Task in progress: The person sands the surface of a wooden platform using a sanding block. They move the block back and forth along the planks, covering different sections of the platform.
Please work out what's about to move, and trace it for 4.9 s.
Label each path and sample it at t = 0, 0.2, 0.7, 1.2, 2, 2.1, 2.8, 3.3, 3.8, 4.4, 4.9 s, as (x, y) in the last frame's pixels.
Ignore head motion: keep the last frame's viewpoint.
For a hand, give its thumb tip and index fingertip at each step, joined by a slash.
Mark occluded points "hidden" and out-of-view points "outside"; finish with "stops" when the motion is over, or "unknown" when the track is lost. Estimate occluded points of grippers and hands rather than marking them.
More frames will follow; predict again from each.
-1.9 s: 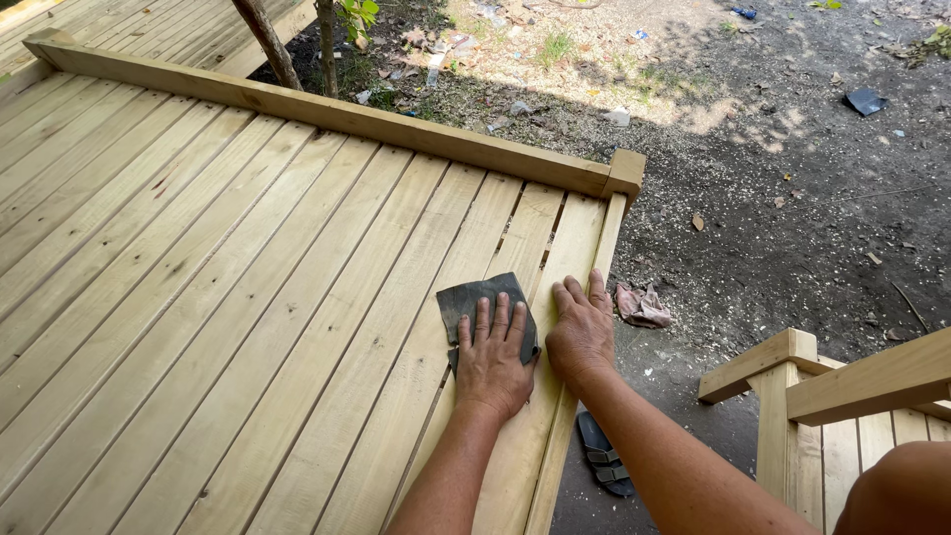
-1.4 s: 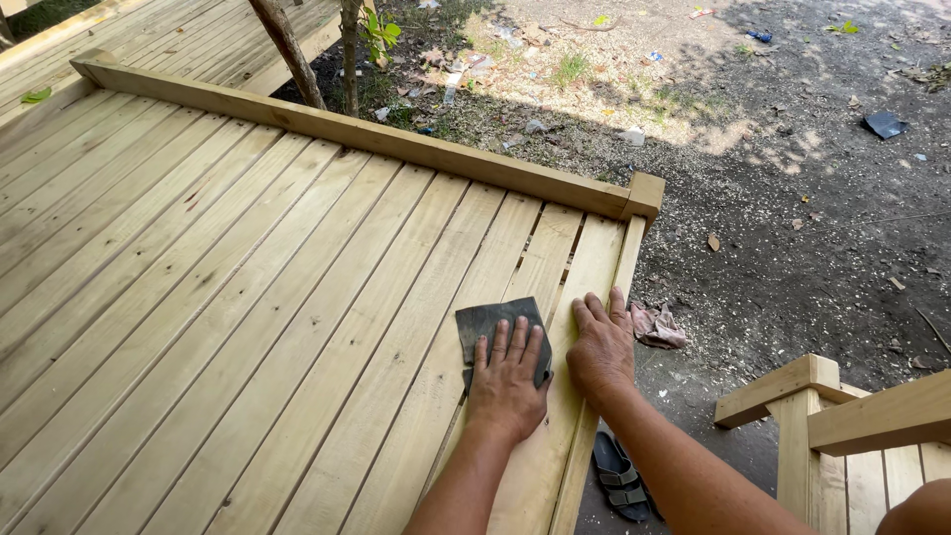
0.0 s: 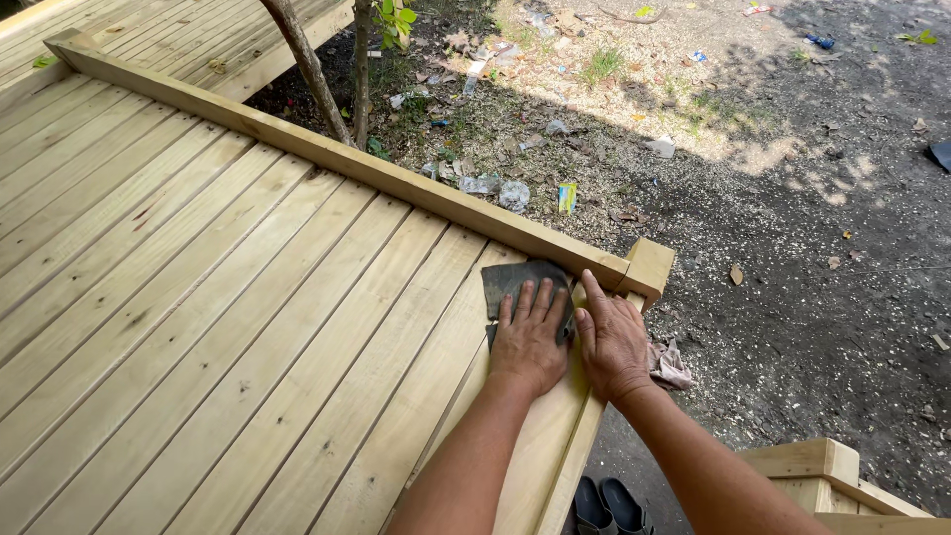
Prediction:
dark gray sandpaper sheet: (528, 302) (535, 365) (475, 343) (425, 394) (338, 437) (341, 436) (361, 504) (362, 512) (334, 534) (321, 525) outside
left hand: (572, 341)/(564, 290) (578, 412)/(580, 355) (528, 365)/(515, 313) (483, 419)/(459, 366) (400, 459)/(375, 408) (405, 460)/(377, 404) (409, 525)/(392, 463) (404, 530)/(392, 470) outside/(361, 490) outside/(351, 486) outside/(340, 522)
right hand: (580, 311)/(590, 270) (569, 314)/(581, 268) (560, 316)/(573, 274) (536, 324)/(555, 280) (431, 427)/(443, 372) (430, 429)/(441, 376) (432, 416)/(438, 368) (430, 410)/(438, 363) (434, 407)/(440, 360) (433, 405)/(440, 357) (387, 447)/(390, 394)

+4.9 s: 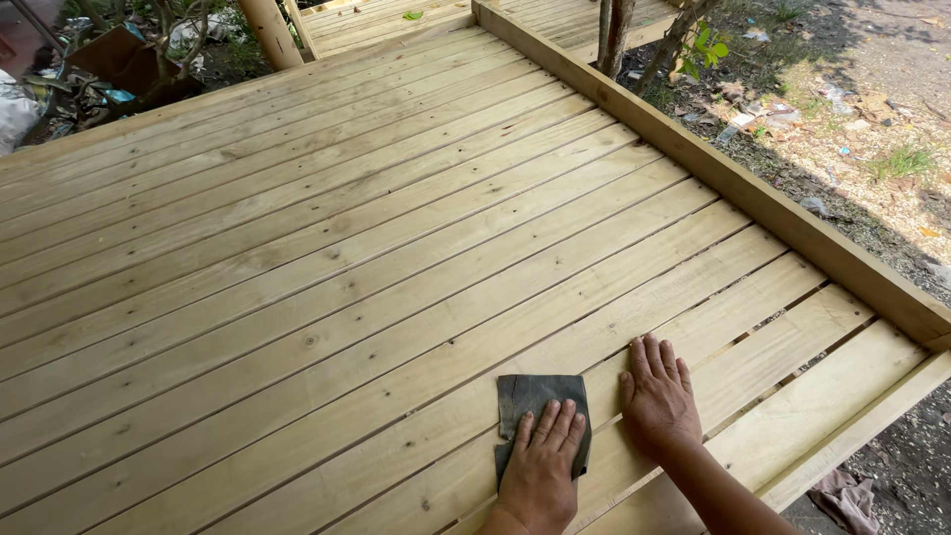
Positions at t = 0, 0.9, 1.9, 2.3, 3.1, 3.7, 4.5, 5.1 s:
dark gray sandpaper sheet: (542, 422) (462, 356) (498, 344) (522, 449) (459, 411) (413, 382) (388, 426) (357, 460)
left hand: (565, 453)/(571, 401) (496, 386)/(494, 341) (522, 373)/(531, 333) (550, 482)/(554, 432) (484, 438)/(490, 395) (447, 405)/(443, 361) (416, 450)/(414, 399) (383, 492)/(389, 436)
right hand: (623, 372)/(638, 337) (570, 365)/(591, 328) (586, 362)/(591, 331) (586, 361)/(591, 330) (588, 360)/(593, 328) (522, 368)/(528, 332) (493, 385)/(501, 346) (440, 413)/(441, 376)

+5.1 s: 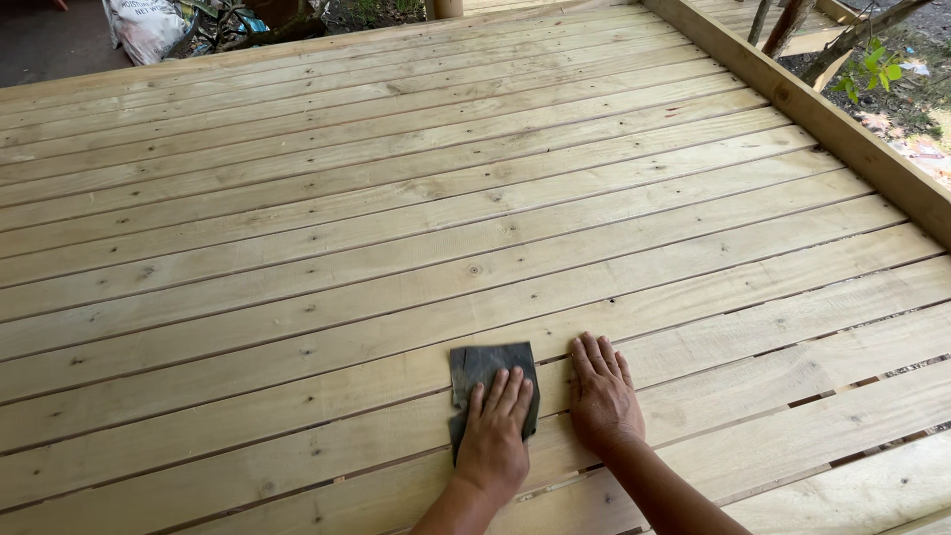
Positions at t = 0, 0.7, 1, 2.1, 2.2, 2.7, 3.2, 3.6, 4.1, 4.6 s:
dark gray sandpaper sheet: (493, 391) (519, 374) (537, 360) (480, 349) (401, 358) (353, 354) (312, 330) (314, 324) (313, 330) (320, 359)
left hand: (515, 425)/(525, 377) (542, 405)/(553, 362) (560, 396)/(573, 353) (500, 372)/(501, 335) (431, 379)/(430, 338) (388, 370)/(382, 331) (344, 344)/(339, 306) (345, 335)/(339, 301) (344, 340)/(338, 307) (351, 378)/(346, 337)
right hand: (575, 369)/(579, 335) (609, 372)/(607, 336) (616, 355)/(620, 331) (536, 358)/(534, 336) (524, 361)/(527, 338) (486, 370)/(497, 330) (481, 359)/(495, 320) (478, 354)/(493, 317) stops

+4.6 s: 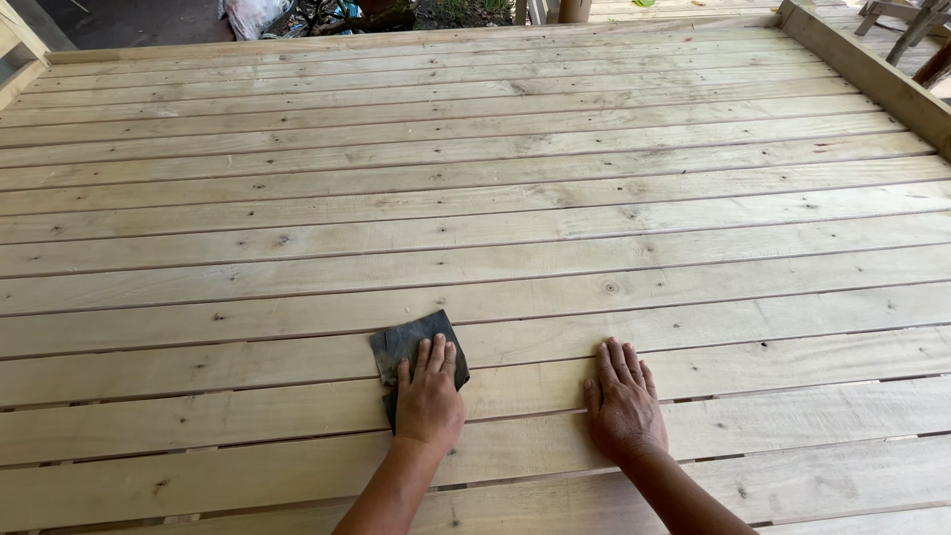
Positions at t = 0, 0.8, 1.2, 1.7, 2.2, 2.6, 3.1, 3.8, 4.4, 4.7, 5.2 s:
dark gray sandpaper sheet: (418, 357) (422, 302) (423, 304) (489, 306) (274, 354) (519, 354) (523, 360) (466, 364) (463, 337) (459, 396) (462, 394)
left hand: (447, 382)/(445, 338) (456, 315)/(446, 286) (454, 317)/(445, 288) (523, 331)/(520, 290) (341, 346)/(326, 316) (534, 383)/(540, 340) (536, 385)/(540, 345) (499, 392)/(495, 347) (498, 364)/(493, 322) (492, 420)/(490, 372) (497, 420)/(493, 370)
right hand: (589, 377)/(607, 340) (589, 377)/(608, 341) (591, 377)/(608, 341) (595, 375)/(610, 340) (613, 375)/(618, 340) (615, 371)/(618, 338) (609, 373)/(616, 335) stops

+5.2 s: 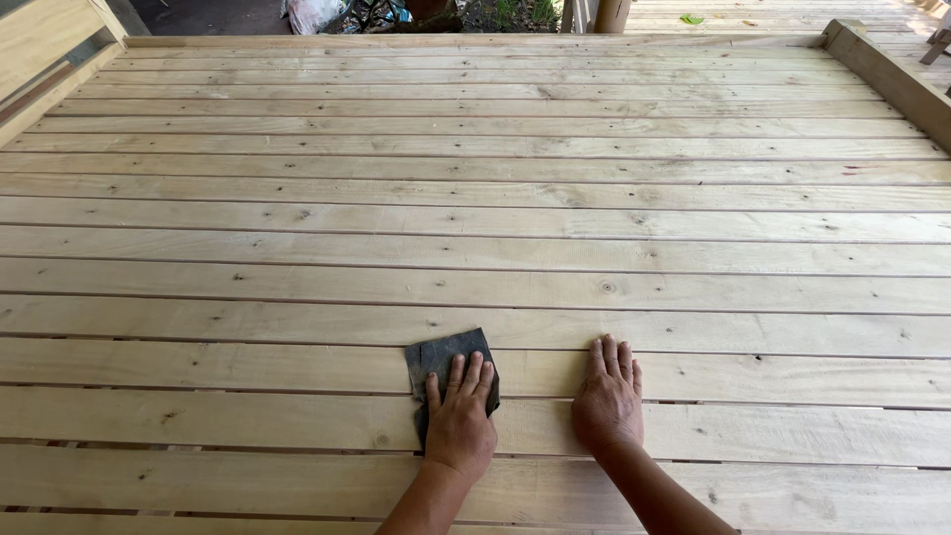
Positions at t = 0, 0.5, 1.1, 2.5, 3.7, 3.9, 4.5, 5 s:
dark gray sandpaper sheet: (452, 376) (458, 369) (568, 358) (224, 346) (145, 330) (261, 328) (284, 366) (216, 360)
left hand: (482, 404)/(484, 357) (490, 392)/(491, 347) (584, 386)/(595, 351) (273, 355)/(277, 322) (210, 329)/(197, 295) (284, 353)/(292, 315) (301, 395)/(312, 353) (256, 375)/(260, 337)
right hand: (595, 375)/(603, 338) (597, 375)/(599, 338) (633, 364)/(631, 339) (513, 380)/(519, 361) (424, 379)/(440, 351) (423, 377)/(441, 347) (427, 373)/(448, 344) (431, 374)/(451, 342)

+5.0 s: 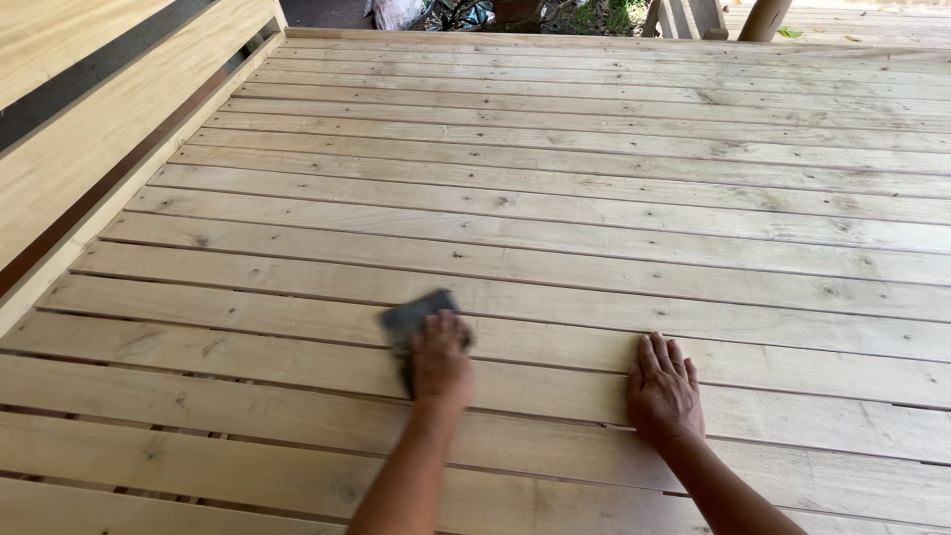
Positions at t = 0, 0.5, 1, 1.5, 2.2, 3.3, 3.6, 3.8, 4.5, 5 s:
dark gray sandpaper sheet: (425, 333) (284, 348) (232, 345) (317, 363) (218, 337) (222, 338) (347, 355) (291, 348) (301, 352) (288, 351)
left hand: (462, 350)/(462, 315) (339, 359)/(341, 328) (264, 369)/(277, 332) (321, 394)/(346, 361) (215, 367)/(232, 369) (235, 370)/(250, 373) (343, 387)/(358, 391) (296, 383)/(314, 389) (308, 380)/(325, 388) (286, 377)/(301, 383)
right hand: (634, 364)/(647, 334) (626, 371)/(649, 346) (512, 379)/(535, 350) (456, 384)/(482, 356) (454, 383)/(475, 356) (446, 383)/(467, 355) (445, 384)/(466, 355) (443, 384)/(464, 355) (450, 388)/(465, 358) (459, 389)/(471, 358)

